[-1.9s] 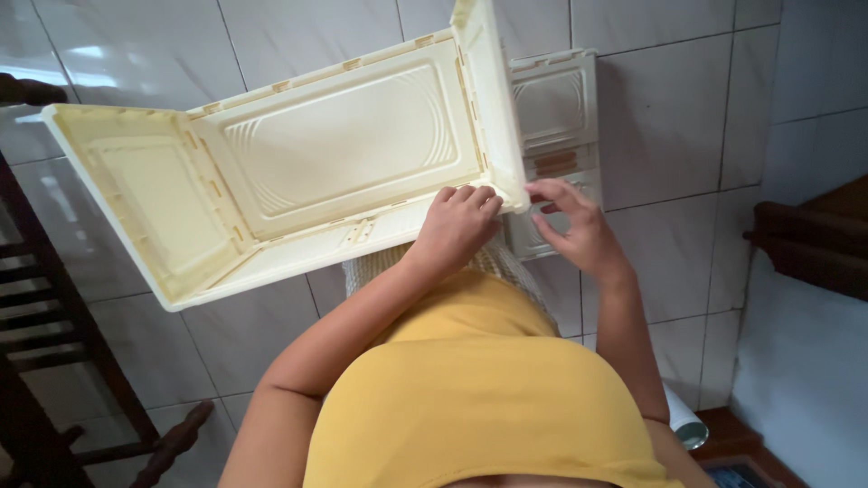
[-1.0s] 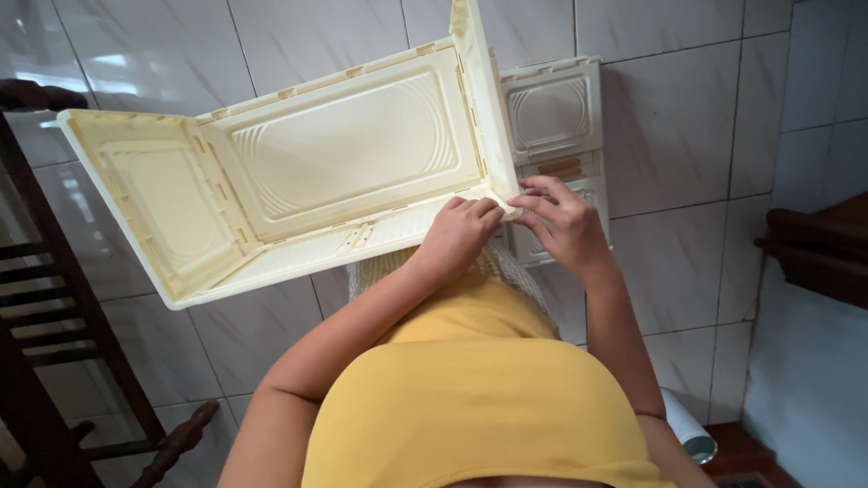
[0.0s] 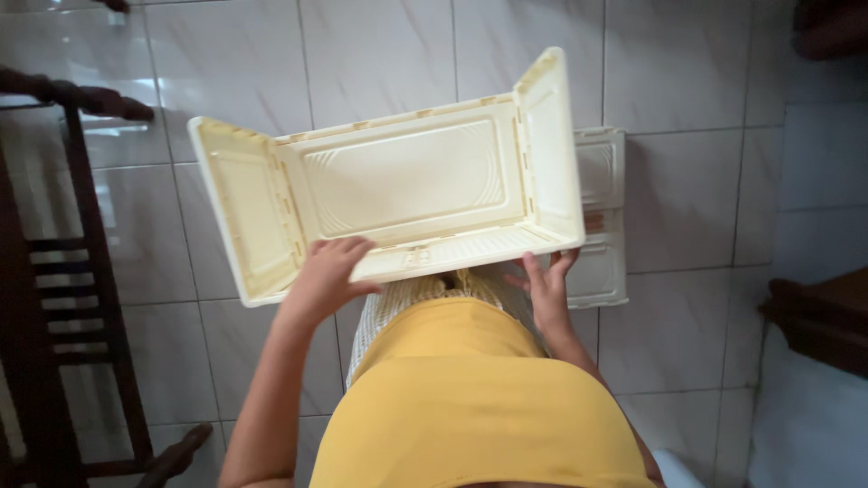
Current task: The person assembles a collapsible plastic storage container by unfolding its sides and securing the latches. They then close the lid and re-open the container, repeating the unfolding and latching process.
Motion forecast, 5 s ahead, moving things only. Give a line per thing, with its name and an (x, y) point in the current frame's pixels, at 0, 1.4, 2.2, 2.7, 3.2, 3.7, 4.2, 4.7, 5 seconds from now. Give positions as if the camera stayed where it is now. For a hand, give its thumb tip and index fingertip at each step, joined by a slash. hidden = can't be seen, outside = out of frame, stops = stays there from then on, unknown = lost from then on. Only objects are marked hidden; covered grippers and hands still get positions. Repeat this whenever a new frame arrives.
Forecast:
cream collapsible plastic storage container: (400, 187) (317, 162) (325, 171) (329, 161) (335, 153) (379, 148) (423, 150) (400, 169) (384, 185)
left hand: (381, 291)/(373, 241) (307, 286)/(289, 272) (166, 255)/(122, 235) (190, 265)/(152, 243) (241, 294)/(220, 282) (337, 312)/(328, 306) (454, 322)/(443, 312) (297, 207)/(286, 186) (225, 224)/(175, 203)
right hand: (528, 256)/(573, 234) (424, 140)/(479, 114) (380, 225)/(417, 183) (397, 210)/(426, 162) (423, 160)/(427, 99) (486, 149)/(496, 101) (534, 116)/(533, 65) (488, 110)/(469, 70) (459, 122)/(428, 94)

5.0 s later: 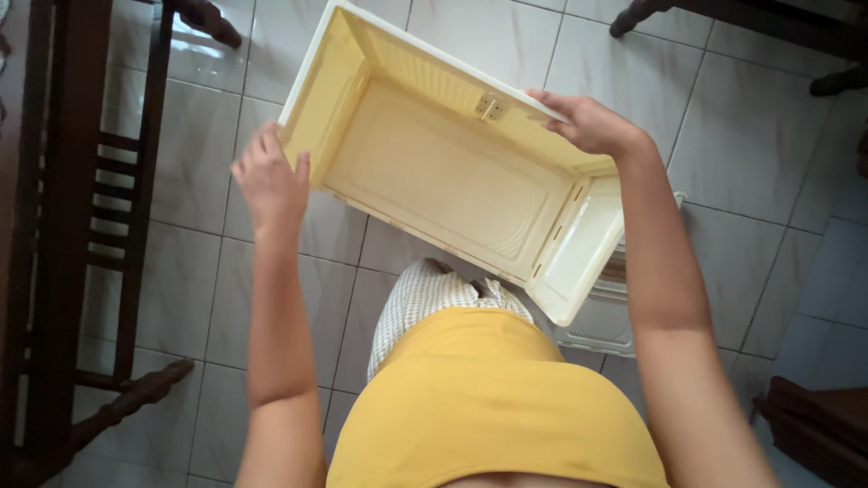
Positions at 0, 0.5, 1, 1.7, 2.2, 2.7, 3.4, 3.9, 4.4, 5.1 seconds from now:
cream collapsible plastic storage container: (461, 163) (466, 161) (474, 159) (475, 162) (480, 192) (485, 211) (485, 211) (484, 211) (496, 204) (452, 209)
left hand: (302, 154)/(267, 119) (314, 204)/(297, 179) (324, 240)/(303, 216) (320, 228)/(303, 194) (415, 187)/(414, 161) (426, 172)/(435, 151) (442, 180)/(435, 153) (438, 176)/(432, 154) (432, 206)/(432, 177) (395, 274)/(393, 255)
right hand: (548, 126)/(527, 92) (553, 110)/(519, 84) (552, 96)/(513, 82) (551, 115)/(529, 91) (527, 179)/(523, 166) (520, 187)/(522, 163) (509, 196)/(519, 157) (518, 190)/(526, 162) (528, 203)/(537, 186) (496, 281)/(492, 266)

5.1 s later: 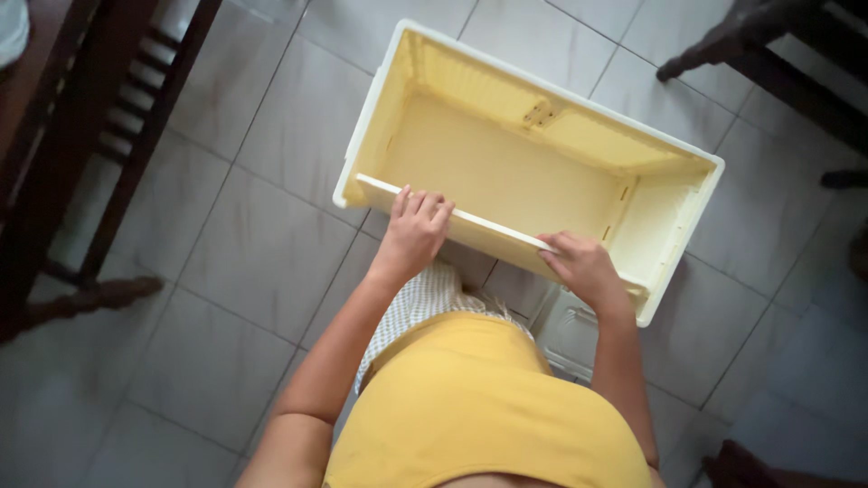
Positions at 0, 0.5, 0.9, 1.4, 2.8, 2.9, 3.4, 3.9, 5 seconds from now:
cream collapsible plastic storage container: (518, 174) (527, 175) (524, 176) (517, 176) (535, 178) (535, 180) (537, 181) (540, 178) (544, 180)
left hand: (444, 224)/(448, 205) (385, 230)/(378, 196) (366, 217)/(373, 200) (362, 213)/(371, 204) (444, 241)/(448, 229) (463, 248)/(470, 237) (554, 283)/(563, 277) (602, 300)/(610, 297) (605, 311)/(606, 303)
right hand: (541, 253)/(540, 239) (481, 254)/(477, 236) (415, 238)/(408, 213) (401, 231)/(383, 209) (491, 263)/(485, 236) (511, 272)/(507, 246) (605, 308)/(614, 292) (631, 318)/(645, 302) (628, 314)/(637, 303)

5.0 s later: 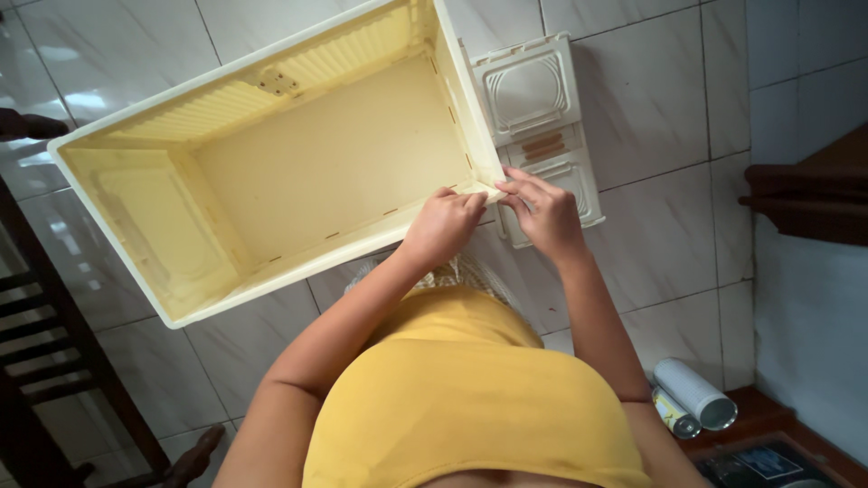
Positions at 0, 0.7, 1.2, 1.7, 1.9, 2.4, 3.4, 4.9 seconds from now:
cream collapsible plastic storage container: (301, 160) (294, 174) (300, 175) (297, 173) (298, 172) (277, 169) (283, 94) (207, 136)
left hand: (483, 212)/(479, 204) (413, 246)/(427, 215) (293, 284)/(288, 284) (287, 282)/(283, 282) (282, 291)/(275, 279) (158, 335)/(167, 319) (323, 231)/(273, 205) (190, 282)/(155, 235)
right hand: (504, 198)/(499, 182) (490, 217)/(486, 188) (504, 155)/(477, 150) (501, 153)/(485, 154) (501, 149)/(488, 151) (483, 151)/(484, 150) (444, 177)/(441, 184) (344, 221)/(343, 216)

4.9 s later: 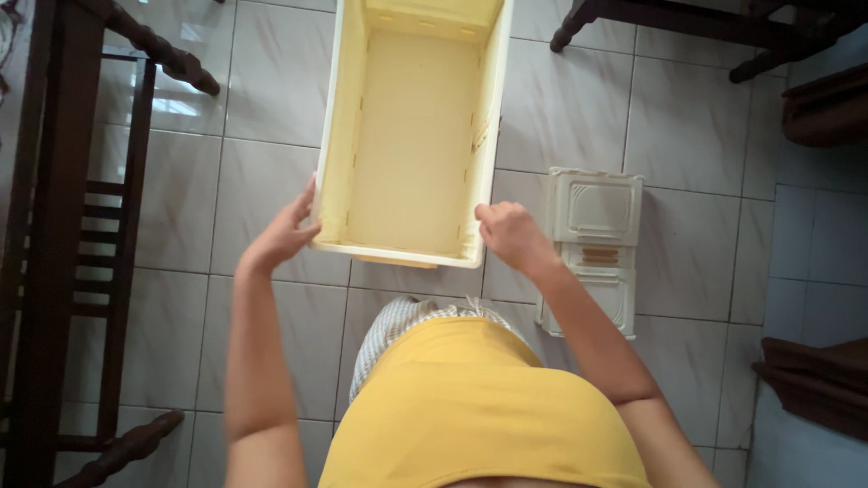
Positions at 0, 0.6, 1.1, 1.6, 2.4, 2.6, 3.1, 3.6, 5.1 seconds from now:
cream collapsible plastic storage container: (414, 122) (425, 135) (422, 133) (436, 132) (440, 168) (440, 176) (433, 184) (392, 186) (289, 162)
cream plastic lid with brown handle: (594, 255) (594, 255) (594, 255) (594, 255) (594, 255) (594, 255) (594, 255) (594, 255) (530, 250)
left hand: (319, 225)/(311, 177) (282, 193)/(296, 150) (253, 154)/(291, 116) (280, 121)/(311, 89) (411, 264)/(437, 245) (398, 269)/(426, 254) (377, 276)/(416, 262) (444, 310)/(456, 276) (455, 278)/(463, 264)
right hand: (482, 225)/(483, 221) (436, 282)/(423, 277) (523, 169)/(514, 135) (515, 176)/(521, 163) (495, 247)/(508, 234) (483, 270)/(498, 258) (534, 286)/(543, 277) (532, 305)/(545, 281) (504, 325)/(497, 333)

